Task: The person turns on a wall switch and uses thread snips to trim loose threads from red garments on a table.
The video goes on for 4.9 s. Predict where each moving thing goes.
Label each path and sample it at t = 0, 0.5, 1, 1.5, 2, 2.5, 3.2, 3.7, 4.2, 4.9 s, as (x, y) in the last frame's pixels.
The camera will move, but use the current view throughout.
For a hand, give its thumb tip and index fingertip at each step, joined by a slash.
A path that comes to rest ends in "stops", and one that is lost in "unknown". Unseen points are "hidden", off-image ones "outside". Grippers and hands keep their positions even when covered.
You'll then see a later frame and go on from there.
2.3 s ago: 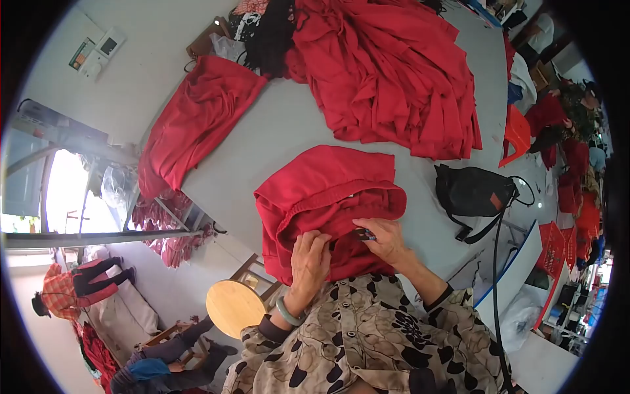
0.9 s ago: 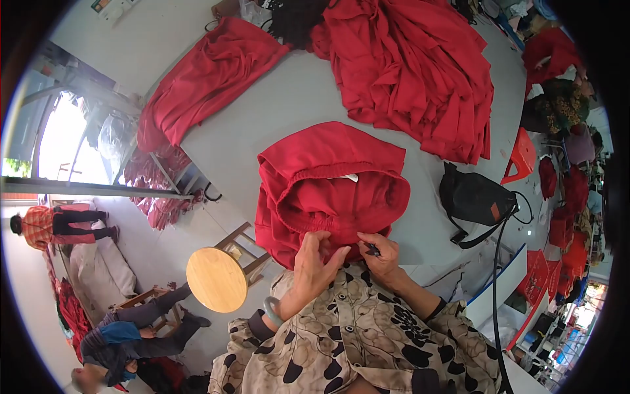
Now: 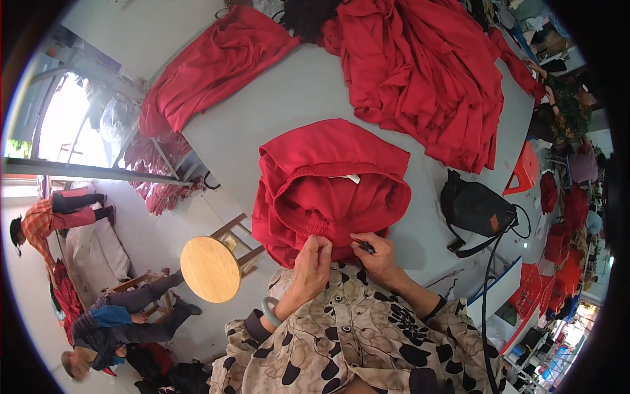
blue-handled thread snips: (365, 246) (355, 225) (357, 229) (357, 252) (349, 252) (345, 252) (354, 236) (349, 257) (349, 255) (348, 262)
red pants with white label: (335, 191) (328, 194) stops
left hand: (328, 248)/(327, 246) (328, 252)/(322, 249) (329, 241)/(324, 241) (325, 247)/(324, 247) (326, 249)/(325, 249) (326, 250)/(326, 249) (336, 255)/(331, 255) (334, 261)/(333, 261) stops
right hand: (355, 248)/(354, 235) (338, 229)/(341, 221) (339, 232)/(342, 225) (358, 230)/(347, 255) (345, 237)/(346, 263) (344, 238)/(341, 261) (361, 235)/(348, 239) (351, 244)/(350, 266) (345, 242)/(345, 265) (341, 247)/(348, 266)

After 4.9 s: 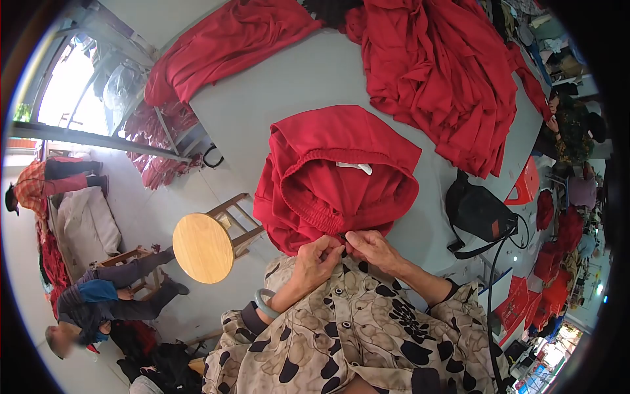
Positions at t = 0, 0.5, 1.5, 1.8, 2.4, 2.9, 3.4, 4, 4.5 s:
blue-handled thread snips: (354, 250) (384, 233) (393, 208) (407, 219) (427, 178) (364, 200) (361, 195) (359, 191) (355, 191)
red pants with white label: (339, 179) (339, 179) (347, 173) (345, 172) (345, 167) (341, 168) stops
left hand: (340, 250)/(338, 248) (285, 260)/(282, 264) (340, 210)/(337, 212) (321, 193)/(319, 193) (338, 190)/(336, 190) (338, 195)/(336, 194) (336, 195)/(334, 194) (336, 197)/(333, 198) (339, 200)/(336, 200)
right hand: (349, 234)/(354, 255) (365, 236)/(370, 221) (394, 209)/(395, 195) (399, 209)/(401, 203) (414, 171)/(404, 177) (365, 180)/(357, 205) (358, 176)/(358, 204) stops

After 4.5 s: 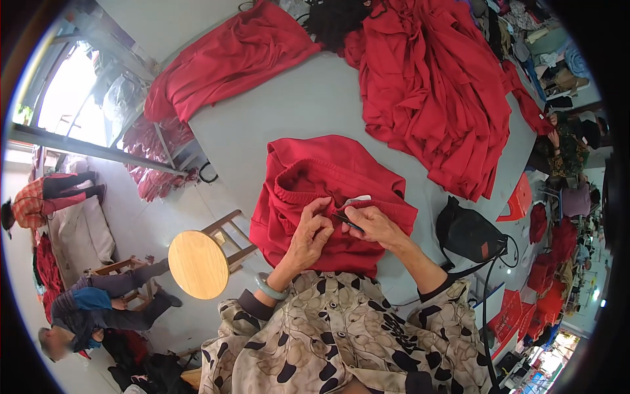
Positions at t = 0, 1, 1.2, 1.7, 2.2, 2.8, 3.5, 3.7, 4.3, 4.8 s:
blue-handled thread snips: (348, 222) (369, 206) (356, 201) (357, 208) (368, 214) (382, 225) (360, 258) (393, 247) (458, 171) (386, 218)
red pants with white label: (332, 198) (331, 199) (331, 200) (332, 201) (335, 202) (336, 200) (341, 199) (342, 200) (367, 150) (346, 163)
left hand: (333, 230)/(330, 230) (262, 275)/(256, 276) (303, 258)/(298, 250) (336, 224)/(329, 214) (304, 247)/(296, 249) (316, 255)/(309, 255) (319, 240)/(328, 230) (313, 242)/(319, 234) (288, 112)/(294, 100) (296, 212)/(287, 200)
right hand: (348, 208)/(347, 232) (356, 206)/(353, 206) (344, 204)/(349, 205) (345, 214)/(347, 221) (358, 219)/(350, 216) (372, 227)/(366, 230) (351, 259)/(353, 250) (378, 244)/(381, 232) (447, 158)/(453, 155) (376, 217)/(382, 206)

